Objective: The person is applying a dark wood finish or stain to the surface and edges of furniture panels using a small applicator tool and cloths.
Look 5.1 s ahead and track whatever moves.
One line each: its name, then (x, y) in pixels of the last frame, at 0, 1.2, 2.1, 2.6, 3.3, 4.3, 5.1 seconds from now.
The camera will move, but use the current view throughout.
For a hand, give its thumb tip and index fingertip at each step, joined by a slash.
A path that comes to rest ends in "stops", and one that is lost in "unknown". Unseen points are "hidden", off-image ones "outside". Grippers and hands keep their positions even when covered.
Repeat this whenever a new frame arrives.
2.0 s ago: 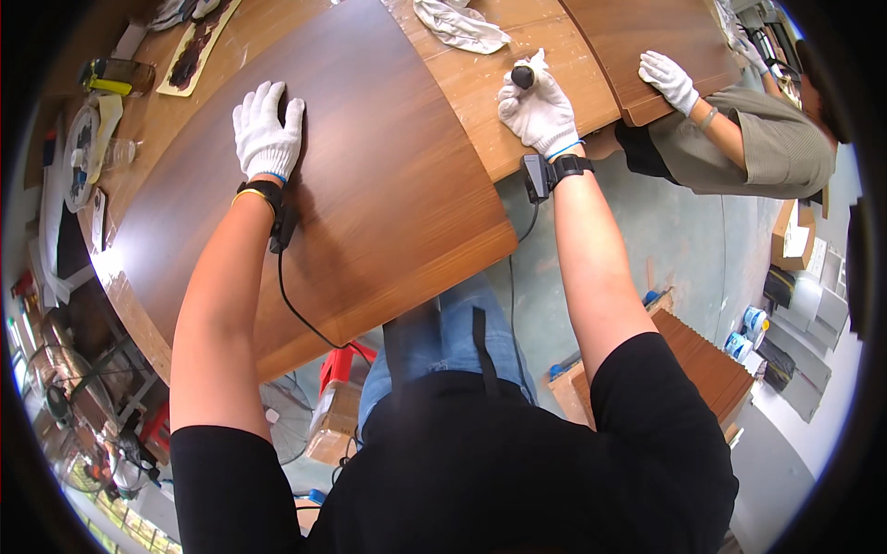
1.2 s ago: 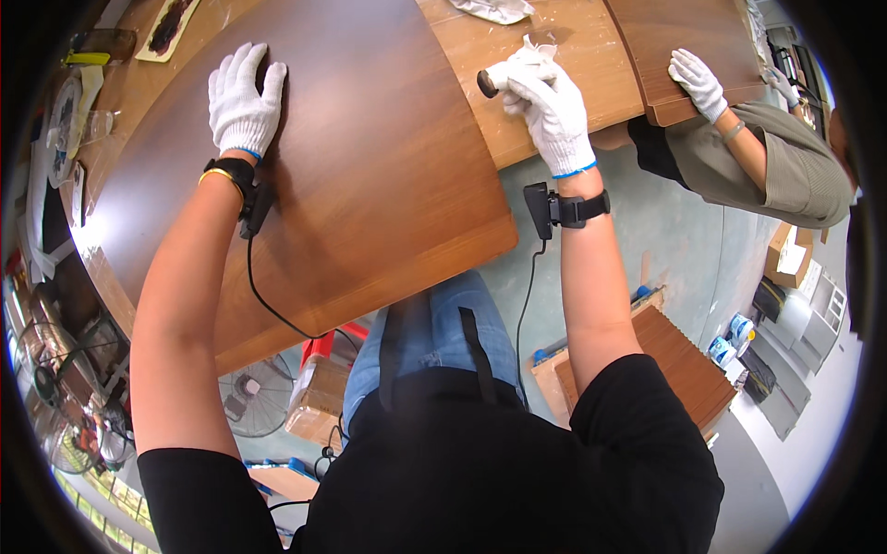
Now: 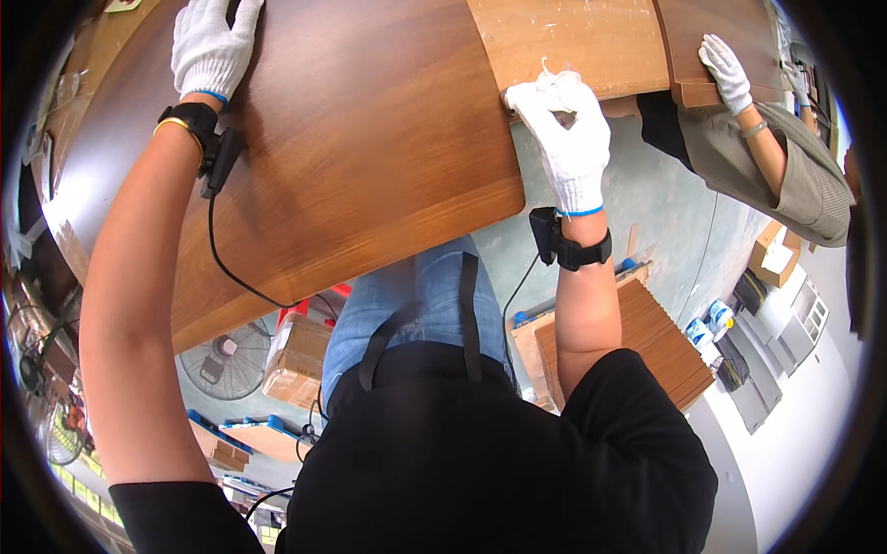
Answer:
white cloth applicator with dark stained tip: (529, 94) (554, 175) (553, 184) (546, 172) (561, 181) (544, 216) (518, 249)
right hand: (517, 101)/(544, 103) (539, 174)/(558, 169) (527, 184)/(550, 167) (534, 177)/(552, 168) (538, 177)/(555, 175) (527, 211)/(544, 214) (496, 236)/(512, 241)

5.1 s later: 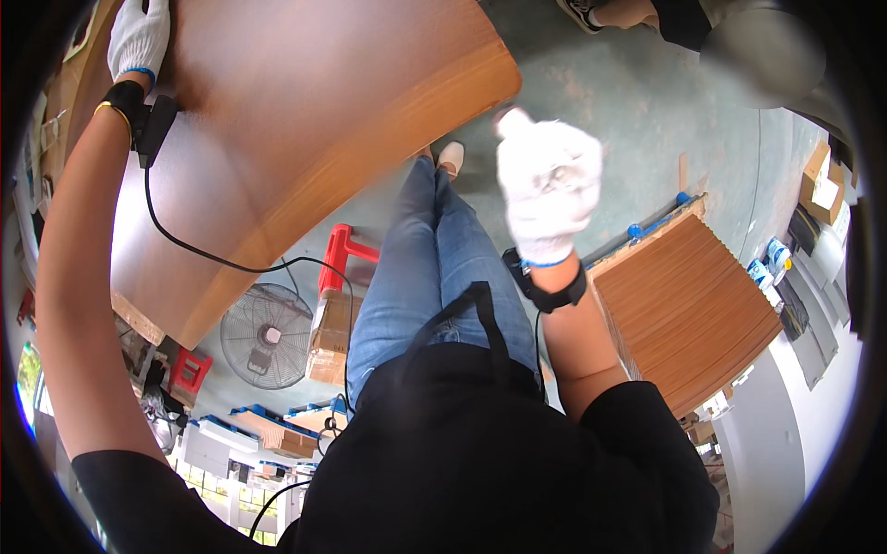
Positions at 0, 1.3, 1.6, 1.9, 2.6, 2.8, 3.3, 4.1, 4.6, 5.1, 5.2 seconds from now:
white cloth applicator with dark stained tip: (534, 150) (471, 173) (388, 211) (271, 299) (283, 282) (316, 261) (300, 263) (278, 282) (242, 335) (240, 316) (219, 338)
left hand: outside (147, 39)/(144, 20) (139, 270)/(125, 250) (157, 330)/(149, 325) (161, 315)/(174, 305) (163, 311)/(172, 301) (158, 308)/(170, 297) (159, 305)/(178, 294) (166, 305)/(184, 296) stops
right hand: (500, 137)/(520, 137) (443, 166)/(480, 151) (367, 197)/(377, 200) (264, 297)/(255, 292) (283, 281)/(280, 289) (310, 257)/(301, 257) (294, 254)/(293, 264) (272, 276)/(266, 284) (236, 329)/(231, 330) (233, 309)/(230, 311) (215, 335)/(216, 337)

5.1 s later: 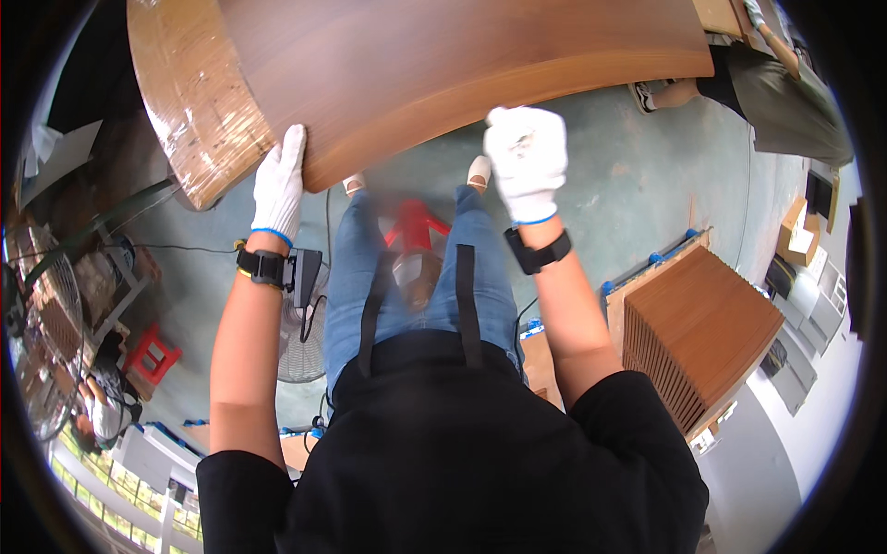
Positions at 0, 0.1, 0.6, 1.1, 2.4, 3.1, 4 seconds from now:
white cloth applicator with dark stained tip: (510, 133) (406, 177) (407, 198) (335, 221) (324, 187) (286, 151) (279, 175)
left hand: (294, 125)/(302, 141) (296, 127)/(311, 141) (314, 132)/(323, 141) (302, 137)/(332, 151) (369, 221)/(384, 203) (361, 207)/(379, 193) (356, 179)/(357, 160)
right hand: (497, 124)/(500, 121) (398, 172)/(402, 174) (386, 199)/(374, 190) (330, 216)/(324, 205) (330, 182)/(314, 183) (293, 152)/(284, 139) (295, 180)/(288, 166)

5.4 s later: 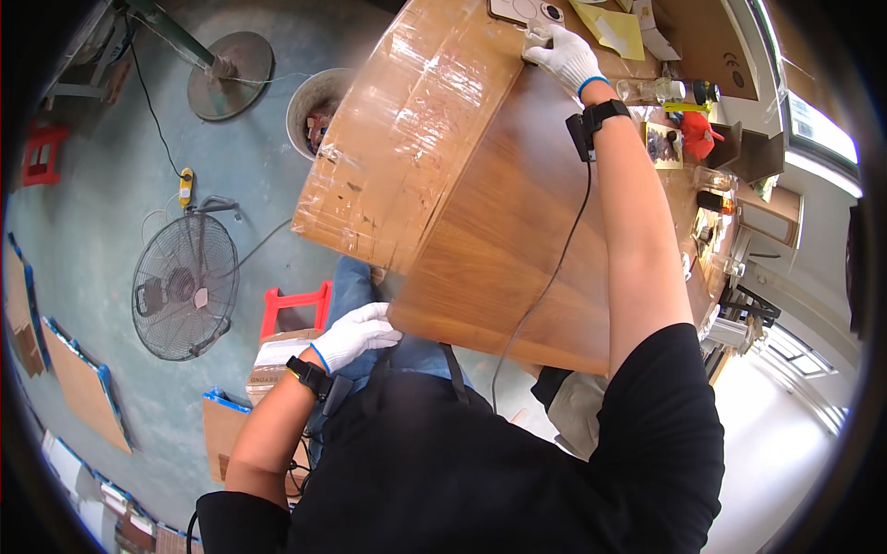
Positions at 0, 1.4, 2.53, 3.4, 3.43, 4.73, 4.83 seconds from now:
white cloth applicator with dark stained tip: (538, 39) (492, 93) (433, 200) (388, 275) (396, 263) (519, 150) (520, 174)
left hand: (388, 324)/(399, 312) (390, 324)/(402, 302) (381, 312)/(399, 300) (376, 305)/(393, 299) (376, 306)/(393, 299) (388, 281)/(391, 275) (394, 281)/(394, 274)
right hand: (524, 52)/(536, 39) (487, 109)/(494, 96) (424, 217)/(430, 199) (396, 290)/(399, 273) (402, 277)/(406, 259) (511, 147)/(515, 145) (514, 172)/(515, 169)

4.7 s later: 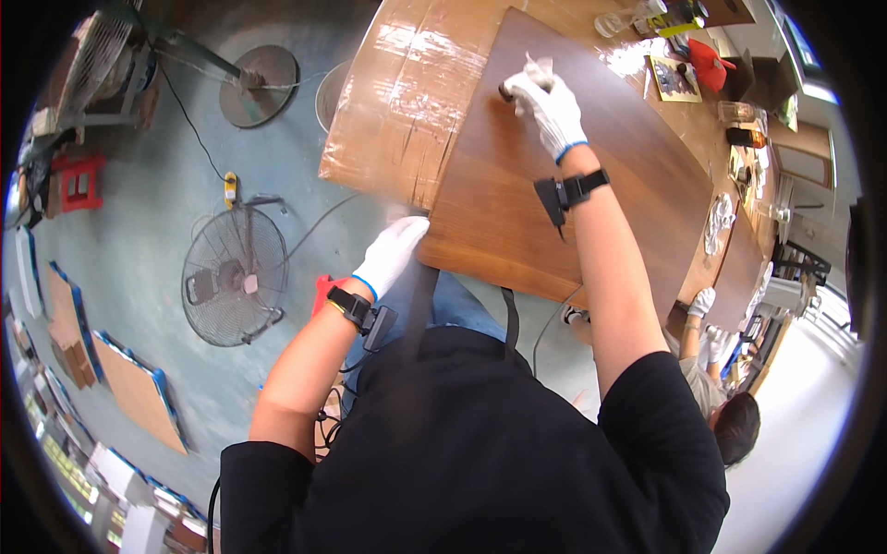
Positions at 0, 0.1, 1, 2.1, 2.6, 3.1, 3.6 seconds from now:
white cloth applicator with dark stained tip: (521, 83) (526, 104) outside (599, 44) (584, 36) (683, 127) (711, 169)
left hand: (419, 225)/(424, 224) (425, 225)/(427, 222) (438, 230)/(432, 237) (429, 223)/(423, 228) (421, 221)/(408, 218) (405, 217)/(394, 209) (388, 212)/(371, 207)
right hand: (512, 81)/(517, 80) (520, 103)/(522, 101) (527, 0)/(538, 2) (592, 45)/(594, 48) (584, 43)/(584, 42) (682, 130)/(682, 129) (709, 169)/(710, 167)

